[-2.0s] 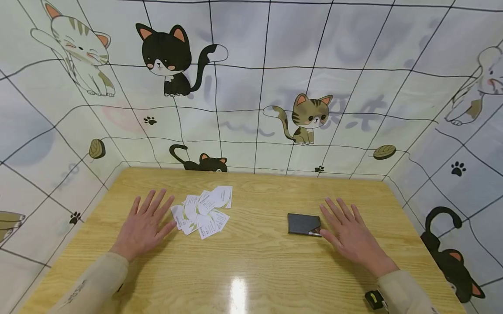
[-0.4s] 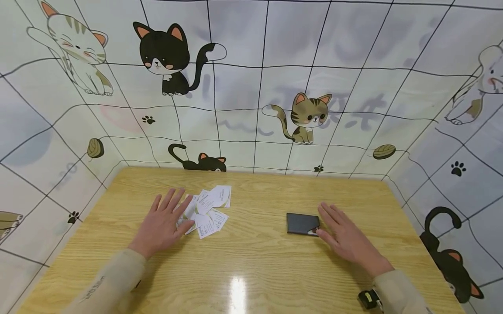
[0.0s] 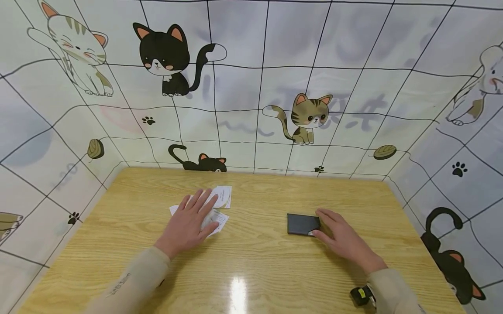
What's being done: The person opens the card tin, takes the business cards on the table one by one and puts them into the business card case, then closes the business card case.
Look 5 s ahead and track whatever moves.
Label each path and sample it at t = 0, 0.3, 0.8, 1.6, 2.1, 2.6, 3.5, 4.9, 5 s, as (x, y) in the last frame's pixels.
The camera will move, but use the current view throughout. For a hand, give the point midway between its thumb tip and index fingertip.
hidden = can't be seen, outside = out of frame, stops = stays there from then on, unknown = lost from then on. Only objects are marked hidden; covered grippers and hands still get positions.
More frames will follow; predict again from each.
left hand: (220, 211) (236, 214) (264, 219) (288, 226) (293, 228) (290, 225) (288, 223) (289, 212) (288, 211)

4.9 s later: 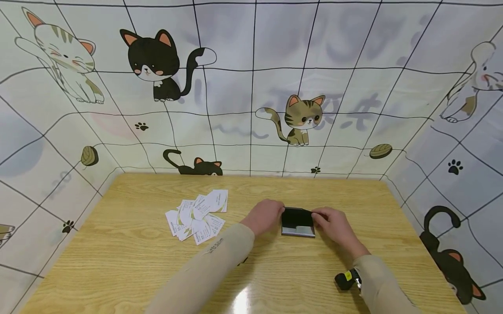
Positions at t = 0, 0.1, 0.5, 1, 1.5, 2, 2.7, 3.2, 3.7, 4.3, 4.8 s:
left hand: (285, 215) (284, 213) (284, 210) (274, 207) (249, 203) (217, 207) (211, 209) (216, 204) (218, 213) stops

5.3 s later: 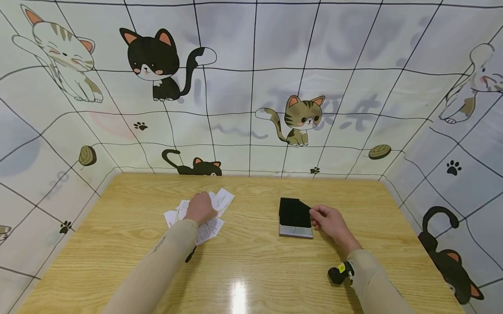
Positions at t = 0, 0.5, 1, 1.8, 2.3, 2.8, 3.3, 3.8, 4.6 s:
white business card: (222, 201) (226, 196) (248, 198) (274, 207) (282, 211) (286, 213) (292, 215) (295, 214) (295, 219)
left hand: (214, 209) (221, 200) (242, 198) (268, 204) (277, 207) (282, 209) (285, 210) (287, 211) (287, 214)

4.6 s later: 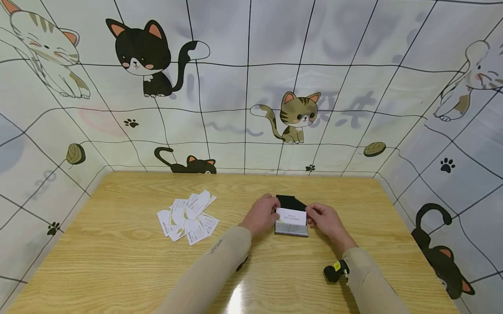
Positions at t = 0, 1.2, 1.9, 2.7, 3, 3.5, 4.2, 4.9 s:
white business card: (200, 202) (200, 202) (200, 202) (200, 202) (200, 202) (200, 202) (203, 200) (222, 198)
left hand: (282, 213) (282, 218) (266, 209) (204, 206) (196, 206) (196, 210) (197, 204) (214, 196)

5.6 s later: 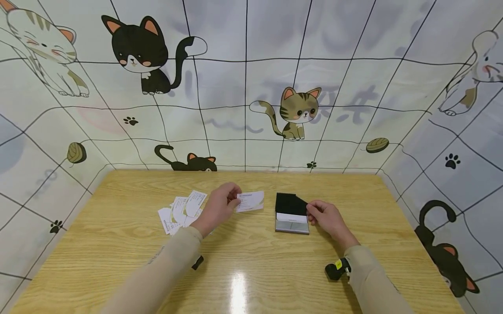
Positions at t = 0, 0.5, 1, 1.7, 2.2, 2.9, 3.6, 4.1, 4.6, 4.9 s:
white business card: (250, 201) (273, 205) (282, 210) (288, 211) (290, 212) (293, 213) (292, 216) stops
left hand: (243, 198) (266, 201) (276, 203) (281, 206) (282, 206) (284, 207) (283, 211) stops

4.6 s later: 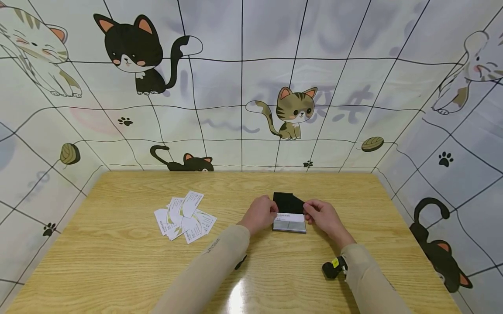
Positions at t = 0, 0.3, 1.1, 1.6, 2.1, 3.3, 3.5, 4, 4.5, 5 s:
white business card: (192, 203) (192, 203) (192, 203) (192, 203) (192, 203) (194, 202) (193, 203) (189, 202) (188, 200) (207, 197)
left hand: (279, 215) (280, 215) (243, 206) (212, 199) (196, 196) (197, 199) (197, 198) (196, 193) (191, 191) (209, 188)

